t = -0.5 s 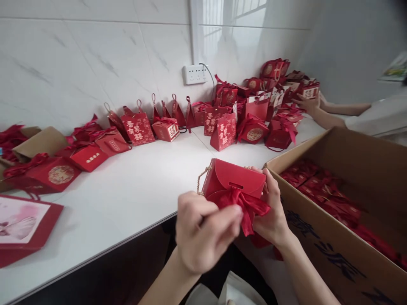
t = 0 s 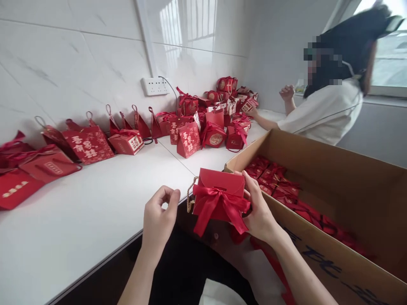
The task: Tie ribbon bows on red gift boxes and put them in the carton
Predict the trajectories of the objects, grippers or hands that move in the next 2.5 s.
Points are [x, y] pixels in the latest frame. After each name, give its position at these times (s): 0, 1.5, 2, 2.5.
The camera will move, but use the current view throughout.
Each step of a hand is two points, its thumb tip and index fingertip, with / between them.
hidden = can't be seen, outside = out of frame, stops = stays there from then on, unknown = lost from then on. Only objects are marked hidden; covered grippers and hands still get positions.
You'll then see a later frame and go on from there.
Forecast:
red gift box with bow and gold cord handle: [219, 197] [322, 179] hidden hidden
left hand: [179, 189]/[172, 207] [243, 195]/[250, 190] [239, 199]/[245, 196] [208, 215]/[217, 208]
right hand: [225, 211]/[244, 172] [322, 182]/[338, 172] unknown

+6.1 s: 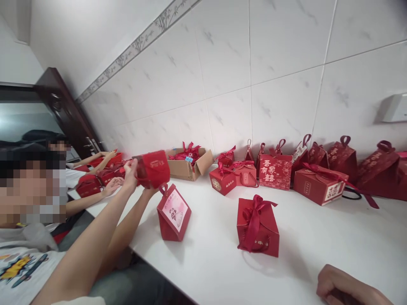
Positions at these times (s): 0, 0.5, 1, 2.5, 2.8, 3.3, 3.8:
red gift box with open rounded flaps: [153, 169] [153, 169] hidden outside outside outside outside
left hand: [134, 157]/[136, 157] [164, 183]/[135, 160] unknown

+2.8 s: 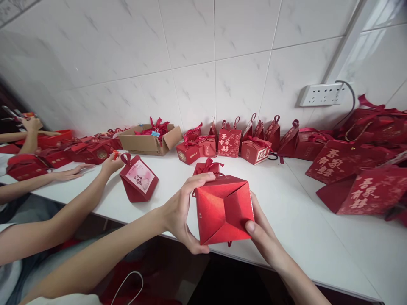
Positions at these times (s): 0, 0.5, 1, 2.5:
red gift box with open rounded flaps: [224, 210] [224, 211] [224, 214] [228, 201]
left hand: [209, 261]/[208, 183] [209, 266]/[206, 182] [215, 277]/[206, 183] [238, 240]/[209, 191]

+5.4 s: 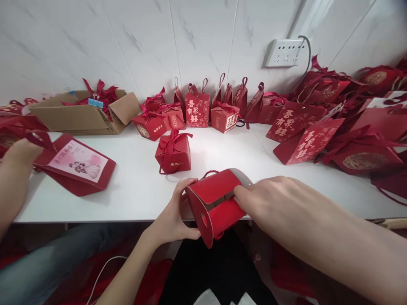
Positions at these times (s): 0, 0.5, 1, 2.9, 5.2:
red gift box with open rounded flaps: [215, 205] [211, 202] [216, 206] [228, 200] outside
left hand: [204, 234]/[196, 180] [205, 227]/[192, 179] [206, 234]/[195, 177] [200, 200]/[217, 174] outside
right hand: [250, 206]/[253, 222] [228, 214]/[214, 198] [245, 225]/[230, 223] unknown

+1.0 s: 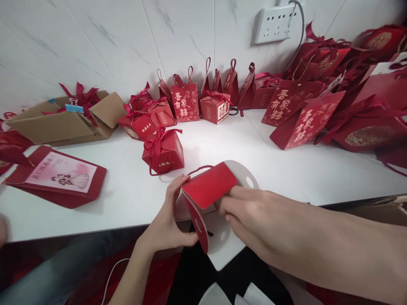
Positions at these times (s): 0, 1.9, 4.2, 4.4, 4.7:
red gift box with open rounded flaps: [213, 203] [224, 197] outside outside outside
left hand: [201, 236]/[185, 177] [190, 202]/[207, 172] outside outside unknown

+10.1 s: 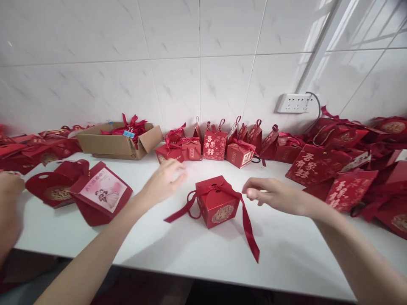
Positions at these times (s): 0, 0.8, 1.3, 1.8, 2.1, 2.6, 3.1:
red ribboned gift box with gold emblem: [218, 202] [222, 204] [225, 201] [227, 206] [227, 209] [227, 215] [229, 215]
left hand: [184, 173]/[183, 173] [206, 195]/[203, 201] [202, 196]/[189, 203] [206, 203]/[197, 212] [211, 202]/[207, 210] [206, 204]/[207, 196] [208, 202]/[200, 209]
right hand: [245, 195]/[249, 202] [240, 186]/[248, 198] [244, 192]/[256, 203] [248, 195]/[257, 208] [226, 189]/[223, 199] [224, 192]/[224, 188] [222, 192]/[219, 191]

